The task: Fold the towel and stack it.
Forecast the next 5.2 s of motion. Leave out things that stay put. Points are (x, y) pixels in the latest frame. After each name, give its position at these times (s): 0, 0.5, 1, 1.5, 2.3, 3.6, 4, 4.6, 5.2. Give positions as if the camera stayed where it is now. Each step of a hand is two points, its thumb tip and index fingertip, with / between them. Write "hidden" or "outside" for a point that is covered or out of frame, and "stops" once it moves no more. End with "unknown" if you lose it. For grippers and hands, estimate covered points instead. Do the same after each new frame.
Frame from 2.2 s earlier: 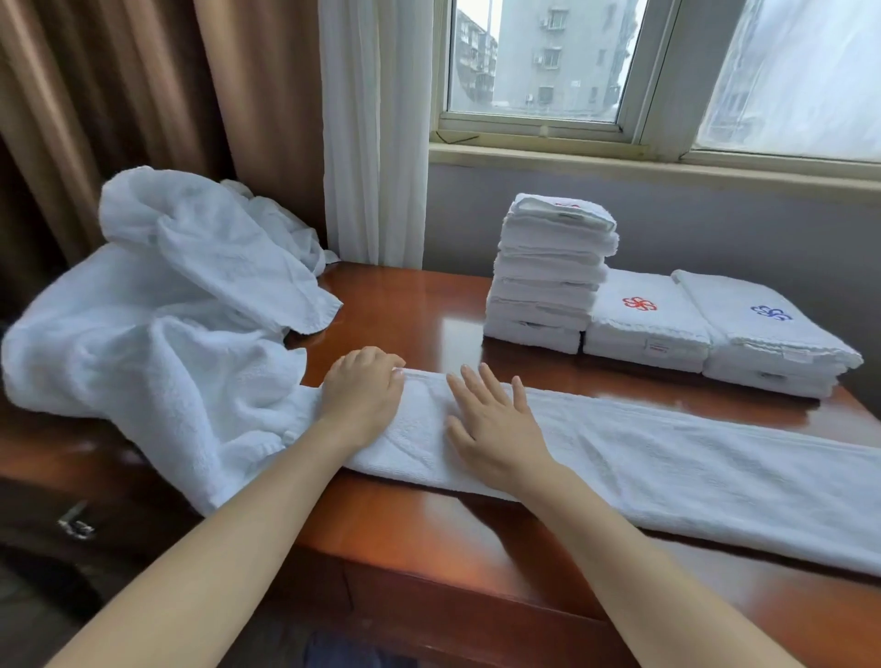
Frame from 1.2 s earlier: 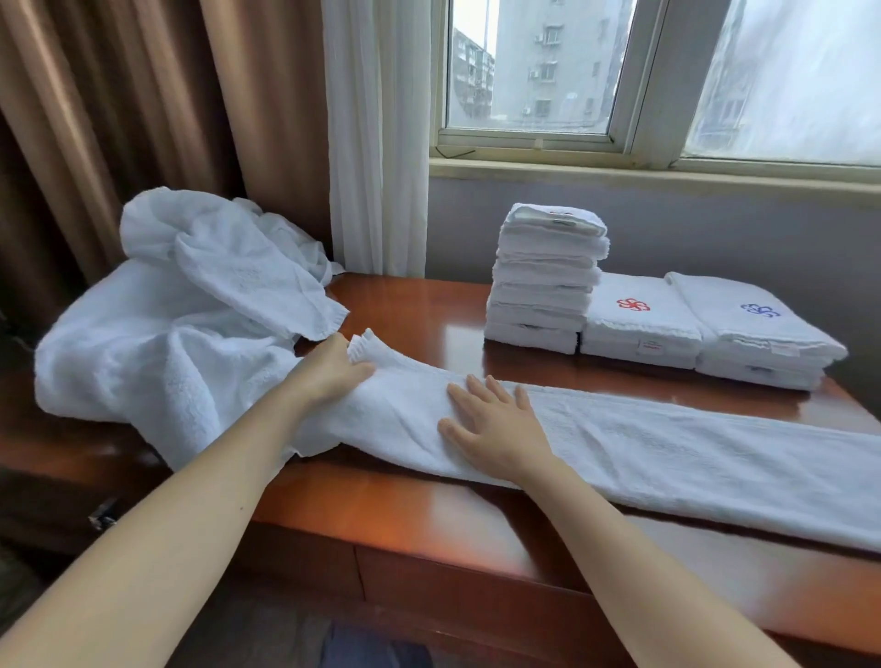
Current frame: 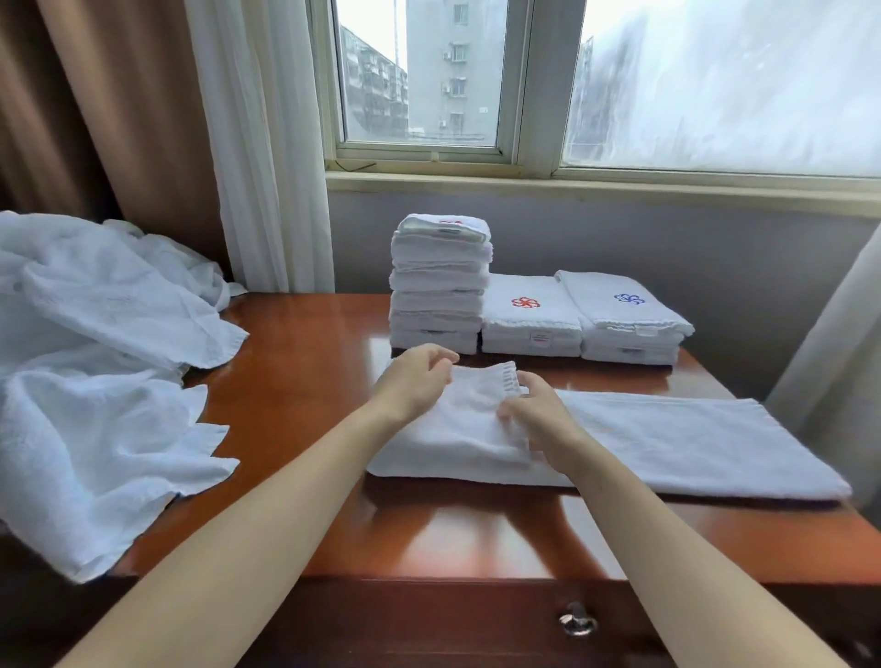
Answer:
white towel with red flower emblem: (592, 441) (570, 438) (576, 436) (497, 427) (439, 427) (454, 430) (358, 431) (359, 426) (378, 437)
left hand: (446, 357)/(458, 358) (435, 407)/(433, 380) (430, 408)/(427, 375) (343, 411)/(344, 379) (557, 416)/(552, 391) (480, 283)/(508, 325) (312, 304)/(346, 333) (299, 373)/(298, 366) (355, 387)/(363, 370)
right hand: (506, 417)/(497, 383) (461, 402)/(456, 375) (462, 416)/(481, 382) (377, 415)/(402, 380) (596, 408)/(592, 386) (486, 344)/(514, 297) (318, 369)/(354, 309) (393, 387)/(381, 347) (402, 399)/(421, 370)

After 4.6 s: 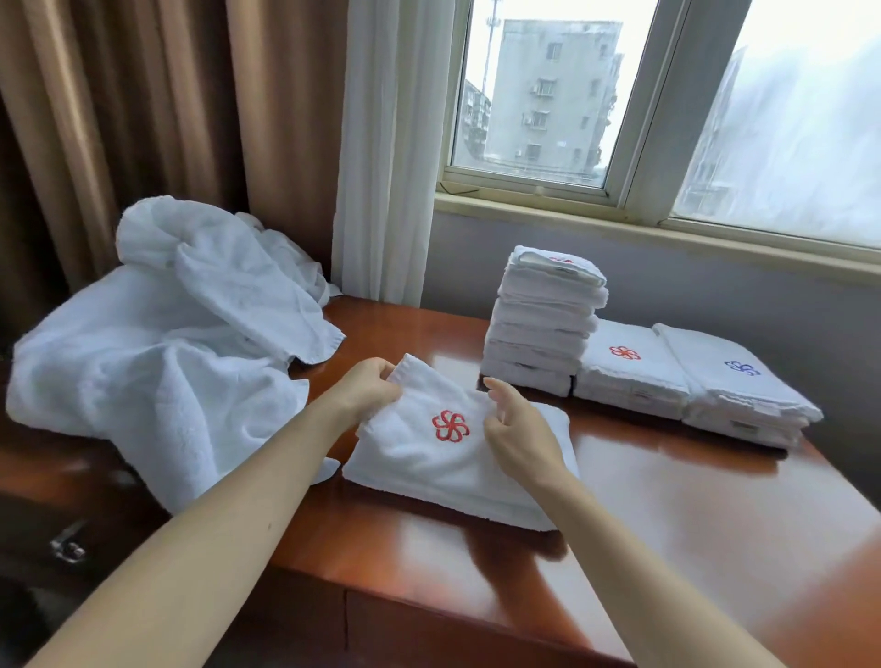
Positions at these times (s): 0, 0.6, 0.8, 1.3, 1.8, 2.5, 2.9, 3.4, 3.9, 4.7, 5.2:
white towel with red flower emblem: (454, 452) (463, 467) (461, 464) (478, 482) (530, 506) (562, 512) (567, 525) (557, 529) (580, 346) (568, 211) (551, 268)
left hand: (403, 386)/(403, 380) (451, 410)/(457, 393) (456, 411)/(458, 392) (491, 451)/(462, 410) (524, 497)/(493, 446) (551, 521)/(527, 474) (549, 553)/(542, 473) (520, 602)/(536, 458) (527, 391)/(558, 265) (545, 202)/(551, 154) (534, 253)/(533, 235)
right hand: (497, 420)/(486, 376) (499, 432)/(515, 404) (499, 431)/(513, 401) (557, 441)/(569, 408) (604, 496)/(612, 472) (643, 549)/(607, 509) (644, 561)/(627, 484) (661, 640)/(633, 487) (671, 432)/(675, 301) (620, 222)/(615, 178) (593, 265)/(587, 250)

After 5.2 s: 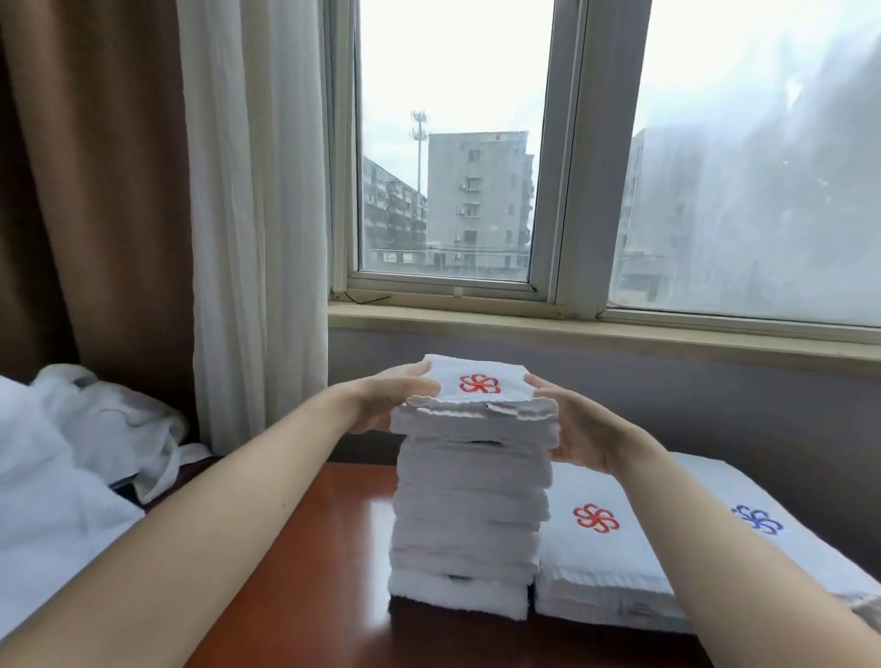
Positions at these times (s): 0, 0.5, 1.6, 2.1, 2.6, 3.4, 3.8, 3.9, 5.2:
white towel with blue flower emblem: (34, 551) (34, 551) outside outside (181, 624) outside outside outside outside
left hand: (443, 395)/(443, 363) (423, 434)/(397, 377) outside outside outside outside outside outside outside
right hand: (526, 399)/(516, 375) (539, 388)/(536, 382) outside outside (403, 630)/(352, 664) outside outside outside outside

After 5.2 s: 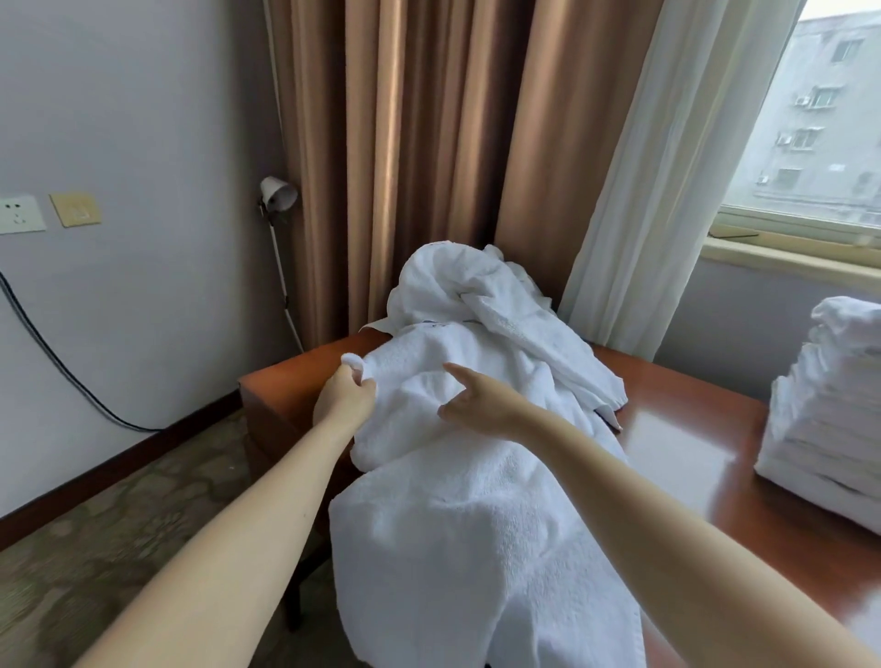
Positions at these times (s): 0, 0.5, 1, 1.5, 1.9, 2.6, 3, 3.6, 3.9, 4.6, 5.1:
white towel with blue flower emblem: (461, 503) (482, 500) (526, 525) (572, 562) (645, 606) outside outside outside outside outside outside
left hand: (364, 376)/(356, 376) (444, 346)/(466, 360) (534, 443)/(534, 449) (677, 540)/(688, 519) (800, 479)/(783, 460) outside unknown
right hand: (440, 408)/(444, 359) (488, 314)/(490, 333) (599, 392)/(597, 391) (795, 475)/(787, 466) outside unknown

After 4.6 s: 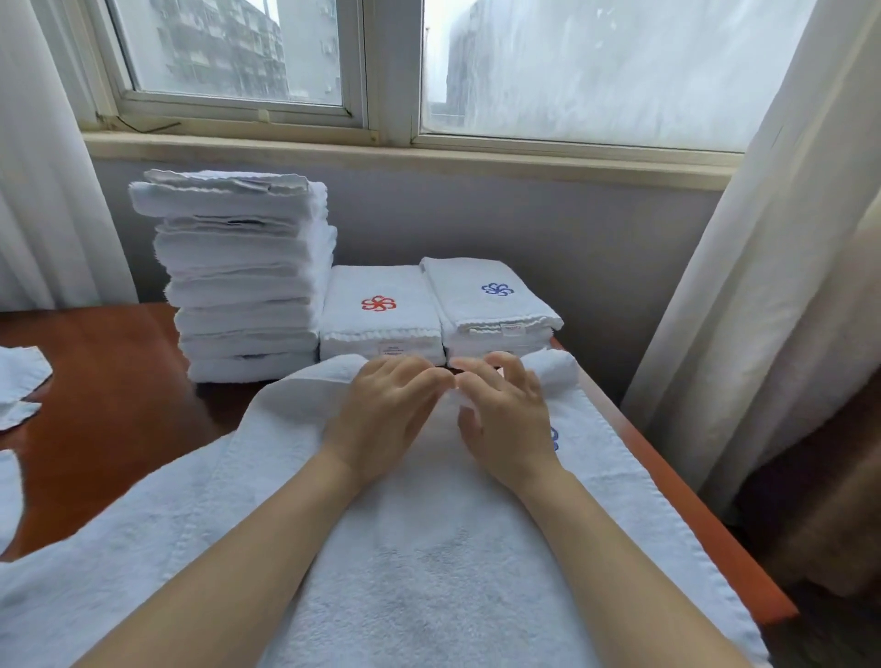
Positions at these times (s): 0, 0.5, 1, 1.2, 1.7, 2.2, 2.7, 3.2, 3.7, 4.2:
white towel with blue flower emblem: (399, 544) (403, 543) (383, 586) (382, 587) (409, 583) (436, 553) (426, 534) (387, 576) stops
left hand: (437, 382)/(448, 381) (380, 387)/(400, 378) (417, 491)/(433, 487) (472, 486)/(457, 475) (525, 443)/(519, 435) (517, 432)/(508, 394) (521, 414)/(512, 377) (385, 453)/(401, 446) (103, 603)/(142, 543) (136, 601)/(84, 597)
right hand: (473, 416)/(454, 386) (584, 379)/(565, 376) (607, 450)/(577, 447) (629, 471)/(589, 435) (632, 447)/(601, 436) (532, 429)/(530, 387) (545, 404)/(535, 368) (473, 422)/(455, 387) outside outside

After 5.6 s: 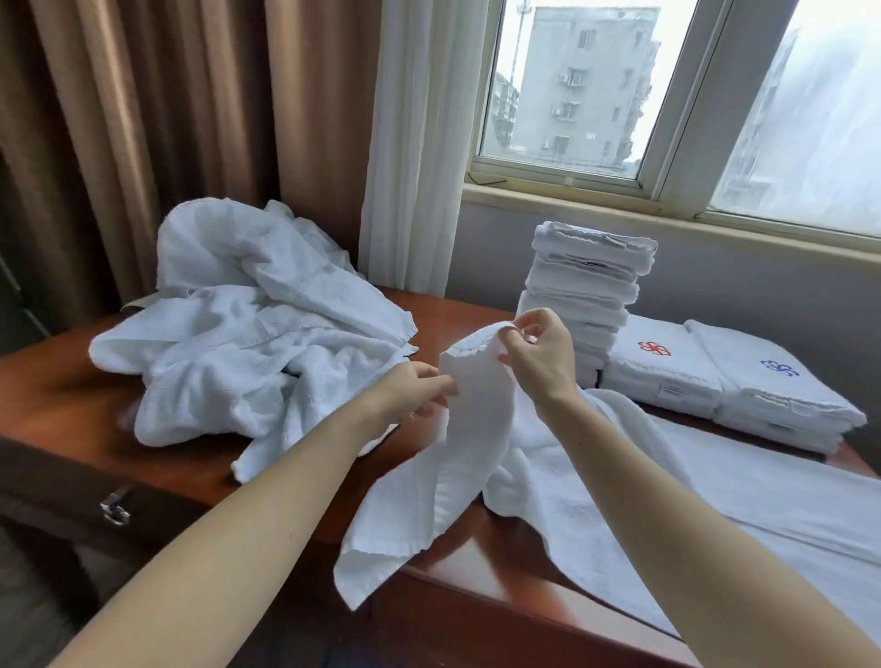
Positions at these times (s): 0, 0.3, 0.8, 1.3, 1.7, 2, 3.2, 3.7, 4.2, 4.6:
white towel with blue flower emblem: (578, 475) (564, 458) (598, 497) (598, 510) (622, 528) (631, 540) (557, 499) (544, 494) (548, 493) (554, 494)
left hand: (455, 384)/(455, 392) (404, 289)/(415, 284) (478, 360)/(488, 352) (558, 464)/(546, 421) (625, 489)/(589, 458) (509, 415)/(510, 416) (399, 340)/(400, 332) (432, 361)/(433, 335) (461, 402)/(452, 370) (441, 391)/(446, 390)
right hand: (505, 328)/(510, 328) (531, 288)/(541, 290) (556, 390)/(545, 389) (617, 469)/(619, 427) (674, 502)/(662, 451) (562, 490)/(548, 438) (497, 399)/(498, 372) (480, 401)/(473, 388) (496, 401)/(500, 376) (514, 405)/(507, 395)

